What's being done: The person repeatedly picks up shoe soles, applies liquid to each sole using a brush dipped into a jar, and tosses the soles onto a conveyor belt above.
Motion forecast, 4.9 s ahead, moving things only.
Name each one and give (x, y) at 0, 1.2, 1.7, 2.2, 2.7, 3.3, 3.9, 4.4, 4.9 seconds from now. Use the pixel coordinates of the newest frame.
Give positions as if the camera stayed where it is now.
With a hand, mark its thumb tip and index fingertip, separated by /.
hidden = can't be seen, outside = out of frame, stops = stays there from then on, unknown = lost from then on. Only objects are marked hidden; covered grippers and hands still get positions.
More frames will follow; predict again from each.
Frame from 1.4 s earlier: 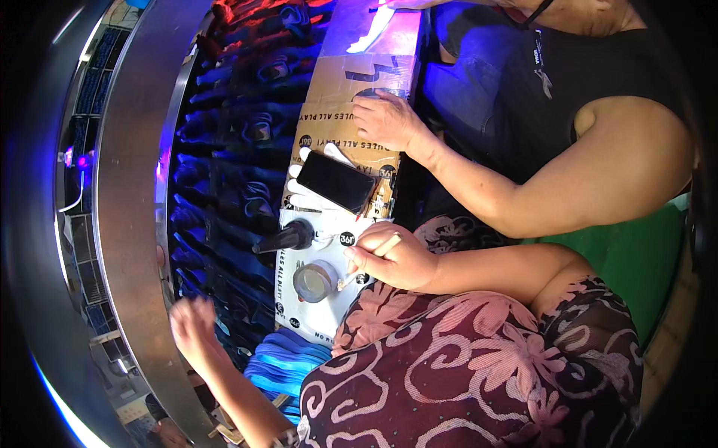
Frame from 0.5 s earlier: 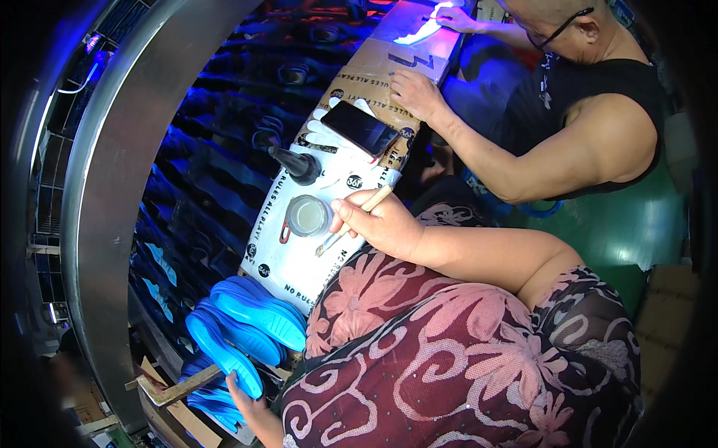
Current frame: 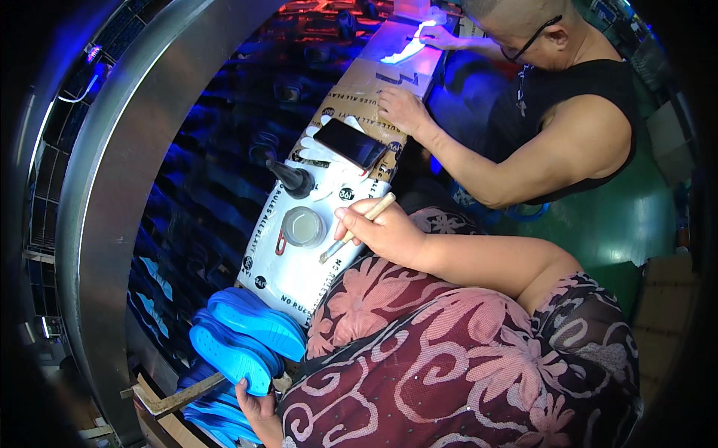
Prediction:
wooden-handled brush: (358, 227) (295, 265) (301, 274) (307, 272) (305, 270) (380, 200) (424, 150) (373, 190) (355, 213)
blue shoe sole: (231, 357) (175, 297) (179, 301) (184, 311) (191, 320) (185, 242) hidden hidden hidden
left hand: (243, 380)/(243, 366) (254, 314)/(231, 299) (261, 316)/(236, 302) (264, 316)/(243, 306) (265, 315)/(241, 294) (244, 326)/(239, 275) outside (269, 351)/(247, 345) (264, 345)/(257, 340)
right hand: (338, 214)/(339, 238) (274, 266)/(291, 273) (279, 277)/(295, 277) (289, 280)/(303, 275) (288, 266)/(304, 272) (367, 183)/(367, 207) (414, 135)/(411, 154) (354, 185)/(353, 206) (344, 190)/(348, 216)

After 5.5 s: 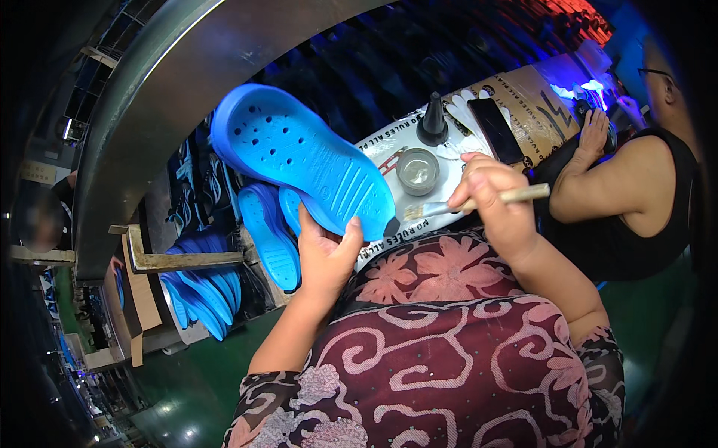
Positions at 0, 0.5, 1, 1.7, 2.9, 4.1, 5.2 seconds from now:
wooden-handled brush: (477, 202) (461, 212) (459, 214) (460, 218) (548, 202) (496, 193) (448, 215)
blue shoe sole: (303, 162) (299, 156) (297, 157) (276, 205) (544, 112) hidden hidden
blue shoe sole: (269, 236) (269, 236) (269, 236) hidden hidden (263, 239) (289, 157)
left hand: (357, 217)/(327, 187) (363, 221)/(327, 190) (364, 223)/(327, 187) (361, 217)/(346, 187) (519, 196)/(530, 97) (261, 262)/(255, 264) (356, 228)/(343, 206)
right hand: (465, 177)/(458, 203) (441, 197)/(444, 214) (437, 202)/(443, 214) (446, 202)/(446, 219) (536, 179)/(523, 196) (491, 174)/(476, 193) (432, 197)/(437, 216)

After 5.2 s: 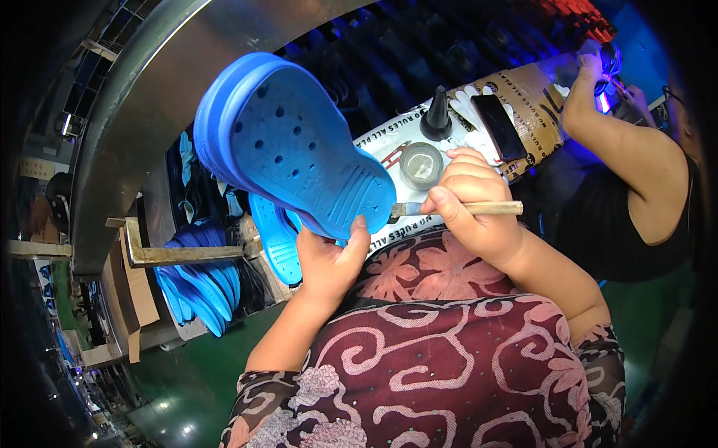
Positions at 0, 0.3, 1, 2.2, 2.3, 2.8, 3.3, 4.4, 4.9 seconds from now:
wooden-handled brush: (455, 208) (468, 198) (461, 207) (461, 191) (464, 187) (467, 196) (521, 186) (521, 195) (473, 156)
blue shoe sole: (292, 148) (301, 146) (287, 175) (306, 130) (306, 130) (316, 135) (385, 92) hidden hidden
left hand: (360, 221)/(346, 199) (360, 221)/(352, 206) (369, 215)/(354, 184) (369, 211)/(351, 185) (368, 212)/(350, 185) (371, 218)/(358, 194) (389, 212)/(365, 152) (316, 223)/(305, 201) (303, 245)/(292, 241)
right hand: (440, 189)/(444, 209) (442, 185)/(446, 202) (439, 200)/(443, 207) (445, 168)/(445, 191) (446, 167)/(448, 188) (450, 172)/(450, 192) (513, 164)/(502, 182) (524, 177)/(509, 192) (464, 142)/(463, 156)

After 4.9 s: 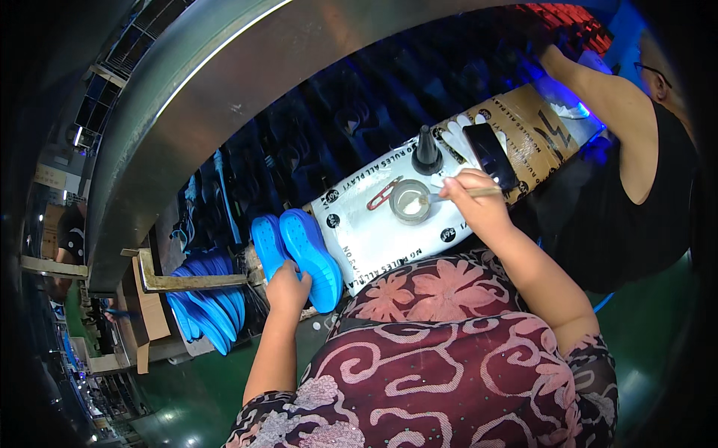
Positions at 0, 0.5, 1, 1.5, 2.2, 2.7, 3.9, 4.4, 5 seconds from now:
wooden-handled brush: (458, 195) (442, 191) (461, 191) (436, 254) (441, 241) (431, 252) (531, 227) (550, 214) (490, 219)
blue shoe sole: (312, 259) (304, 258) (298, 245) (296, 194) (298, 195) (301, 231) (501, 177) hidden hidden
left hand: (303, 274)/(293, 270) (293, 275)/(288, 268) (317, 277)/(307, 250) (357, 250)/(318, 222) (358, 252)/(328, 230) (358, 257)/(343, 220) (470, 247)/(466, 162) outside (269, 282)/(261, 278)
right hand: (448, 182)/(449, 195) (426, 181)/(435, 193) (462, 167)/(451, 186) (415, 242)/(423, 251) (418, 230)/(426, 242) (406, 245)/(422, 249) (522, 205)/(508, 223) (552, 193)/(536, 210) (485, 201)/(472, 219)

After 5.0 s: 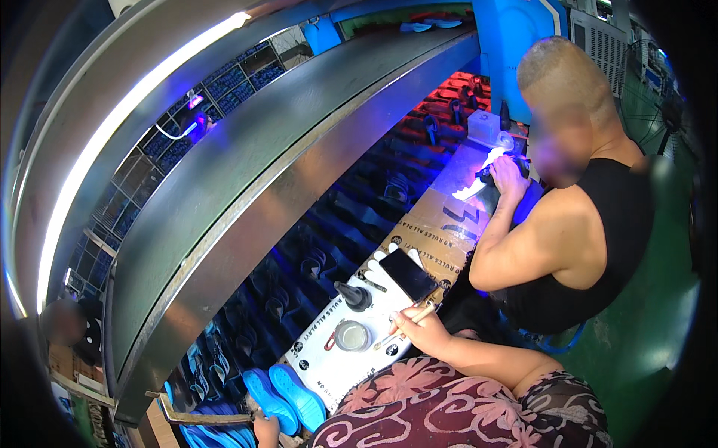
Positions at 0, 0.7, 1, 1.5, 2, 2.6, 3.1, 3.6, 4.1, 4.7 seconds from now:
wooden-handled brush: (405, 326) (379, 333) (340, 366) (343, 365) (344, 374) (341, 370) (344, 367) (412, 330) (461, 298) (419, 328)
blue shoe sole: (269, 400) (256, 386) (256, 355) (257, 350) (258, 352) (248, 356) (251, 361) (279, 333) (428, 27) hidden
left hand: (272, 417)/(265, 416) (287, 403)/(284, 394) (301, 385)/(287, 374) (305, 386)/(289, 373) (308, 387)/(291, 375) (305, 385)/(290, 376) (304, 384)/(288, 372) (293, 388)/(291, 351) (419, 50)/(432, 59) (296, 400)/(284, 389)
right hand: (393, 316)/(392, 332) (369, 316)/(372, 335) (323, 359)/(335, 368) (324, 359)/(338, 367) (328, 374)/(339, 375) (329, 363)/(339, 371) (332, 357)/(342, 366) (405, 316)/(404, 330) (456, 283)/(448, 301) (414, 314)/(409, 328)

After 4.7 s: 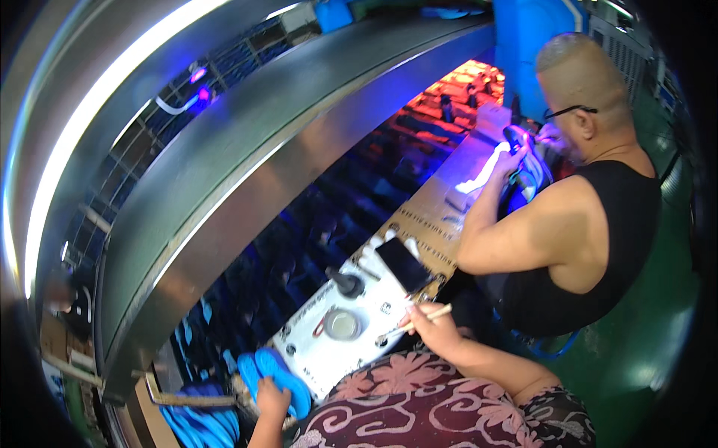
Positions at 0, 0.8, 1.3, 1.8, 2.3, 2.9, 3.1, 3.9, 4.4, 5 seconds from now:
wooden-handled brush: (414, 324) (357, 314) (364, 311) (351, 340) (327, 359) (332, 356) (332, 362) (331, 367) (339, 358) (365, 343)
blue shoe sole: (285, 381) (286, 379) (283, 372) (234, 348) (238, 343) (238, 349) (240, 361) (257, 386) (274, 389) (256, 357)
left hand: (282, 383)/(270, 371) (289, 397)/(278, 393) (296, 390)/(291, 389) (283, 372)/(272, 360) (294, 372)/(283, 360) (296, 376)/(286, 363) (295, 373)/(283, 359) (295, 372)/(290, 364) (294, 370)/(287, 358) (291, 375)/(283, 359)
right hand: (410, 309)/(403, 323) (346, 311)/(354, 314) (353, 302)/(358, 309) (344, 323)/(344, 337) (309, 354)/(322, 358) (313, 353)/(327, 358) (314, 361)/(325, 363) (310, 365)/(327, 369) (312, 355)/(328, 362) (357, 325)/(359, 343)

